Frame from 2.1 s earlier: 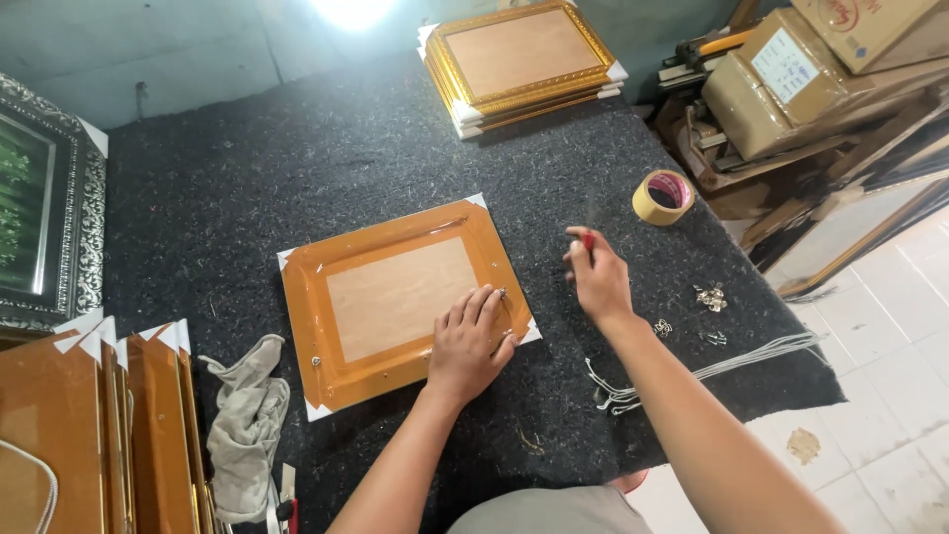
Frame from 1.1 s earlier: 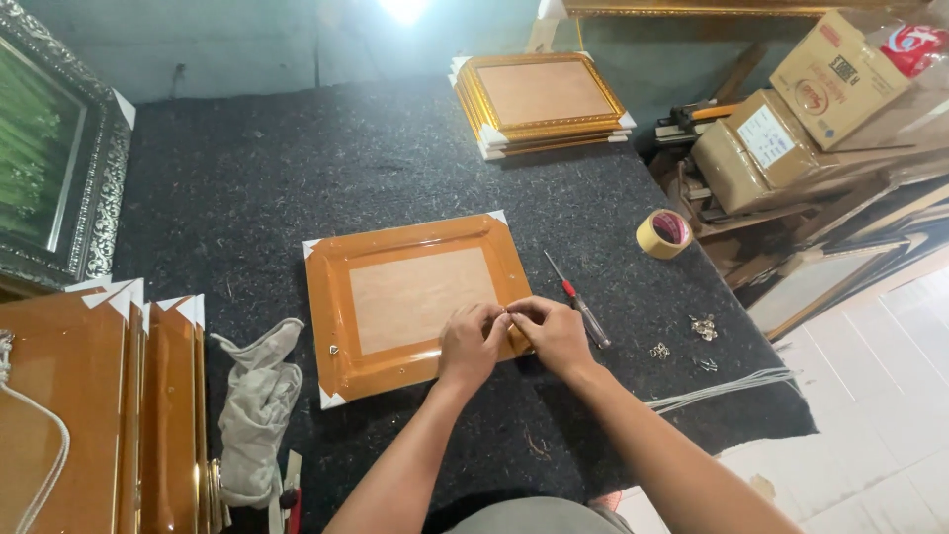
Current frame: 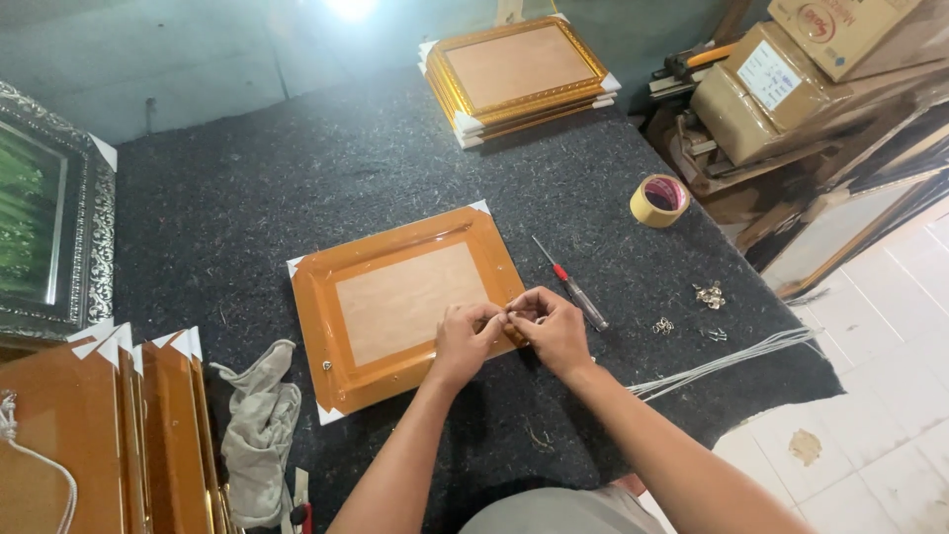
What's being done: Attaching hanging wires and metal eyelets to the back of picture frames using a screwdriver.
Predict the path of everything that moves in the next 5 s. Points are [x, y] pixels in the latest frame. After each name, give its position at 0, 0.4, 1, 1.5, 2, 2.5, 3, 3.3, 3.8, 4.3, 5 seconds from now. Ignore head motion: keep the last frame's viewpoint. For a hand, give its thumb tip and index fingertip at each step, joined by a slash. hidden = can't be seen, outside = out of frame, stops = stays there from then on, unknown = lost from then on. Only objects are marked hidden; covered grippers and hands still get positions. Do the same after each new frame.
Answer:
small metal eyelet hanger: [506, 311] [509, 313] [573, 328] [630, 342] [689, 333] [656, 322] [562, 334] [504, 346] [483, 342] [472, 342] [479, 338]
left hand: [507, 316]/[508, 319] [507, 318]/[512, 321] [526, 331]/[528, 330] [629, 345]/[627, 333] [684, 338]/[682, 338] [655, 329]/[651, 327] [564, 339]/[560, 332] [499, 355]/[498, 345] [474, 347]/[475, 336] [454, 347]/[465, 345] [473, 339]/[469, 352]
right hand: [509, 321]/[510, 310] [512, 323]/[515, 315] [576, 334]/[591, 332] [732, 323]/[741, 319] [769, 320]/[768, 308] [752, 288]/[746, 285] [564, 339]/[551, 328] [504, 345]/[496, 335] [489, 339]/[483, 298] [479, 336]/[481, 316] [481, 337]/[475, 345]

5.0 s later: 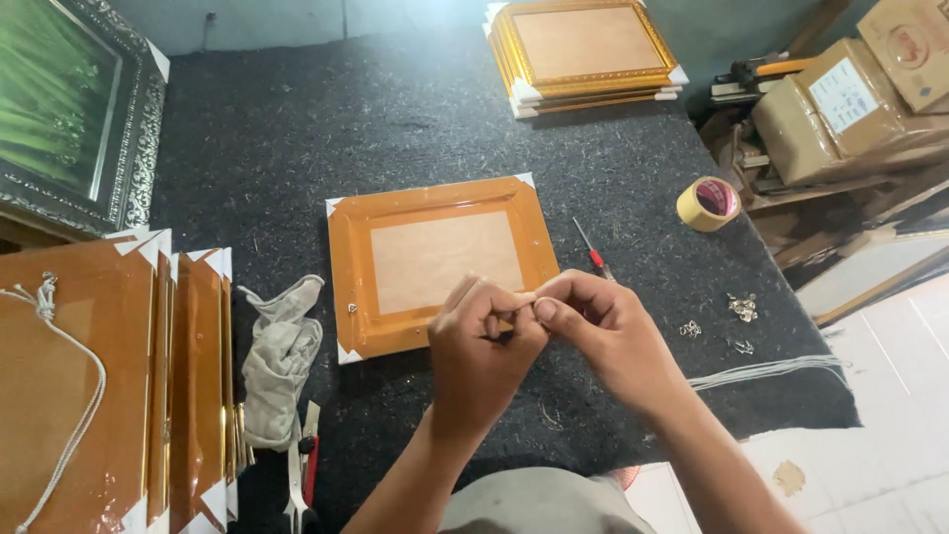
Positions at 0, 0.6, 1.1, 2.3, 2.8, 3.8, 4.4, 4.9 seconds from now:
small metal eyelet hanger: [532, 303] [538, 303] [541, 314] [545, 317] [681, 312] [773, 286] hidden hidden
left hand: [525, 303]/[520, 315] [528, 319]/[530, 311] [517, 314]/[523, 328] [531, 320]/[532, 340] [671, 308]/[666, 323] [765, 288]/[762, 286] [753, 291]/[751, 283] [623, 278]/[612, 266]
right hand: [532, 303]/[522, 311] [549, 310]/[551, 323] [531, 327]/[532, 300] [589, 312]/[598, 300] [756, 301]/[753, 298] [784, 292]/[774, 284] [812, 287]/[807, 275] [737, 264]/[729, 255]

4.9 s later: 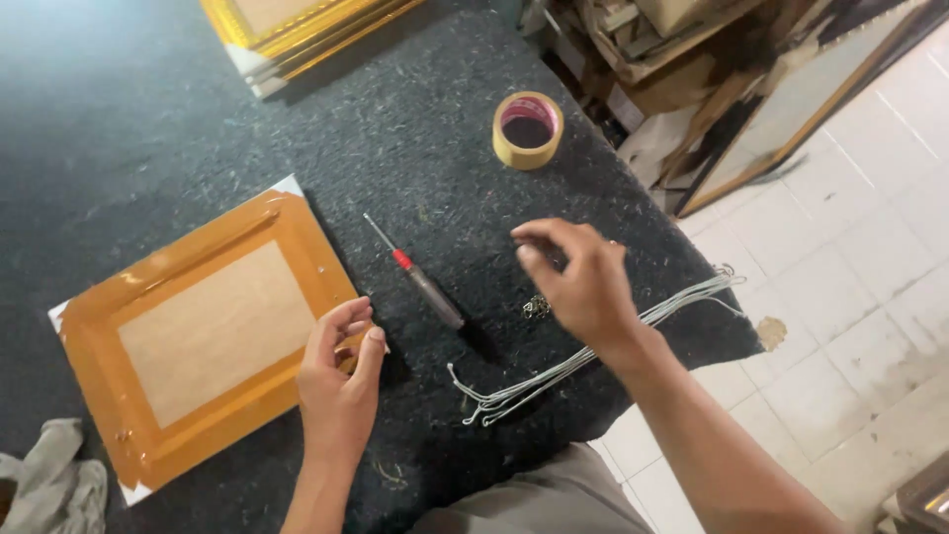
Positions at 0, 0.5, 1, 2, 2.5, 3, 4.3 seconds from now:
small orange-backed picture frame: [216, 335] [213, 334] [268, 304] stops
screwdriver with clear and red handle: [414, 270] [396, 266] [341, 298] [341, 289] [331, 297] [276, 317] [235, 390]
left hand: [373, 328]/[369, 306] [166, 441]/[93, 419] [224, 418]/[132, 414] [215, 433]/[118, 419] [219, 436]/[117, 419] [172, 456]/[123, 430] [175, 448]/[152, 440]
right hand: [523, 250]/[514, 238] [387, 302]/[389, 260] [299, 342]/[303, 322] [293, 313]/[299, 318] [267, 317]/[270, 320] [281, 384]/[278, 340] [237, 423]/[209, 397]

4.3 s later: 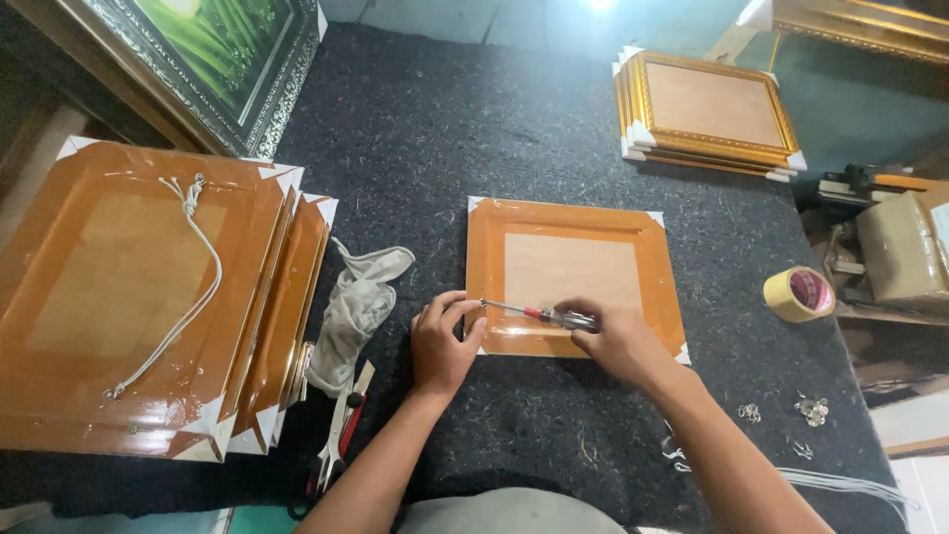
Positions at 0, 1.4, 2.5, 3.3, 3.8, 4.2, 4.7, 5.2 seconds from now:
screwdriver with clear and red handle: [543, 314] [518, 290] [516, 281] stops
right hand: [575, 336]/[558, 307] [528, 279]/[542, 284] [532, 282]/[524, 284] [524, 275]/[515, 245] [533, 286]/[530, 274] [534, 246]/[535, 242] [546, 297]/[548, 294] [535, 253]/[534, 240]

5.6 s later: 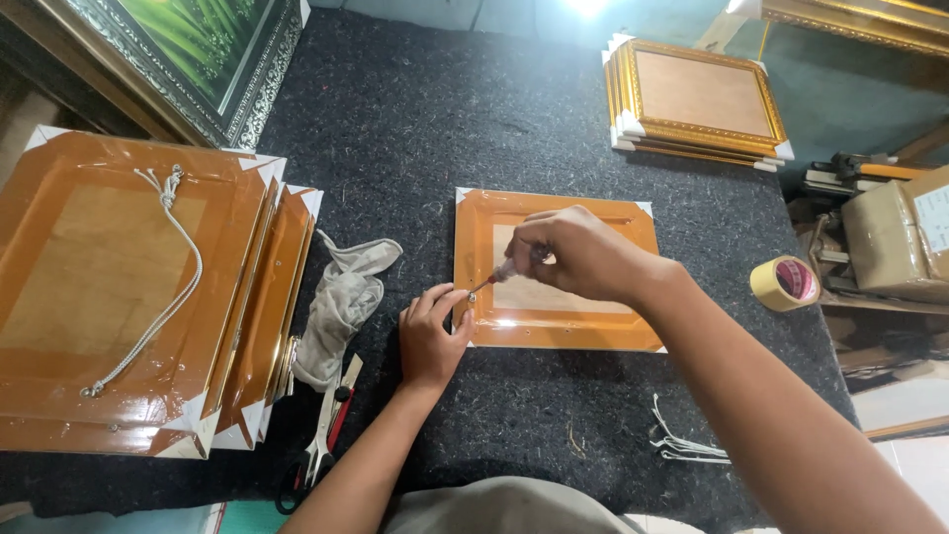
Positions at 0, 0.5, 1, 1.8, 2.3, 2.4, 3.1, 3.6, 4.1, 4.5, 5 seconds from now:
right hand: [522, 275]/[521, 271] [523, 232]/[539, 233] [526, 274]/[527, 262] [528, 262]/[511, 219] [509, 285]/[503, 185] [502, 239]/[533, 225] [520, 262]/[501, 237] [513, 261]/[500, 219] [504, 276]/[518, 205] [545, 268]/[519, 240] [522, 243]/[548, 257]

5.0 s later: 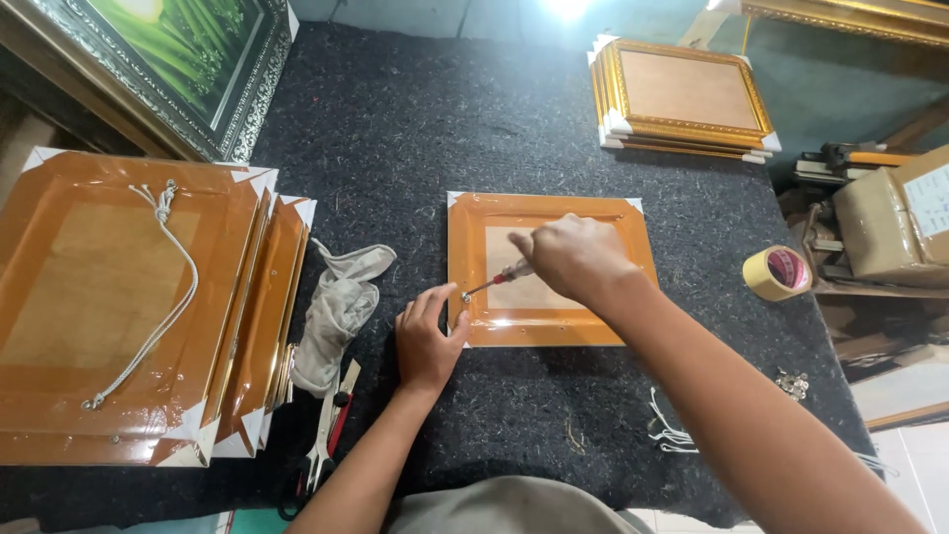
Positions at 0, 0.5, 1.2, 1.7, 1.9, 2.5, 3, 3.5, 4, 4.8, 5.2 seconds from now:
screwdriver with clear and red handle: [506, 274] [497, 270] [545, 290] [548, 289] [562, 288] stops
small metal eyelet hanger: [466, 298] [467, 297] [486, 317] [484, 318] [484, 318] [484, 318] [484, 318] [484, 318] [484, 318] [484, 318] hidden
left hand: [464, 316]/[457, 288] [464, 316]/[462, 293] [462, 315]/[458, 293] [462, 315]/[456, 293] [461, 315]/[456, 293] [461, 315]/[455, 290] [516, 344]/[510, 313] [746, 392]/[750, 360] [742, 390]/[720, 392] [539, 397]/[553, 383] [486, 389]/[515, 388]
right hand: [513, 241]/[540, 255] [504, 286]/[493, 215] [570, 295]/[558, 284] [547, 299]/[538, 276] [504, 314]/[494, 306] [512, 315]/[518, 312] [737, 412]/[736, 415] [822, 435]/[821, 438] [856, 425]/[836, 424] [512, 327]/[503, 315] [482, 310]/[485, 315]

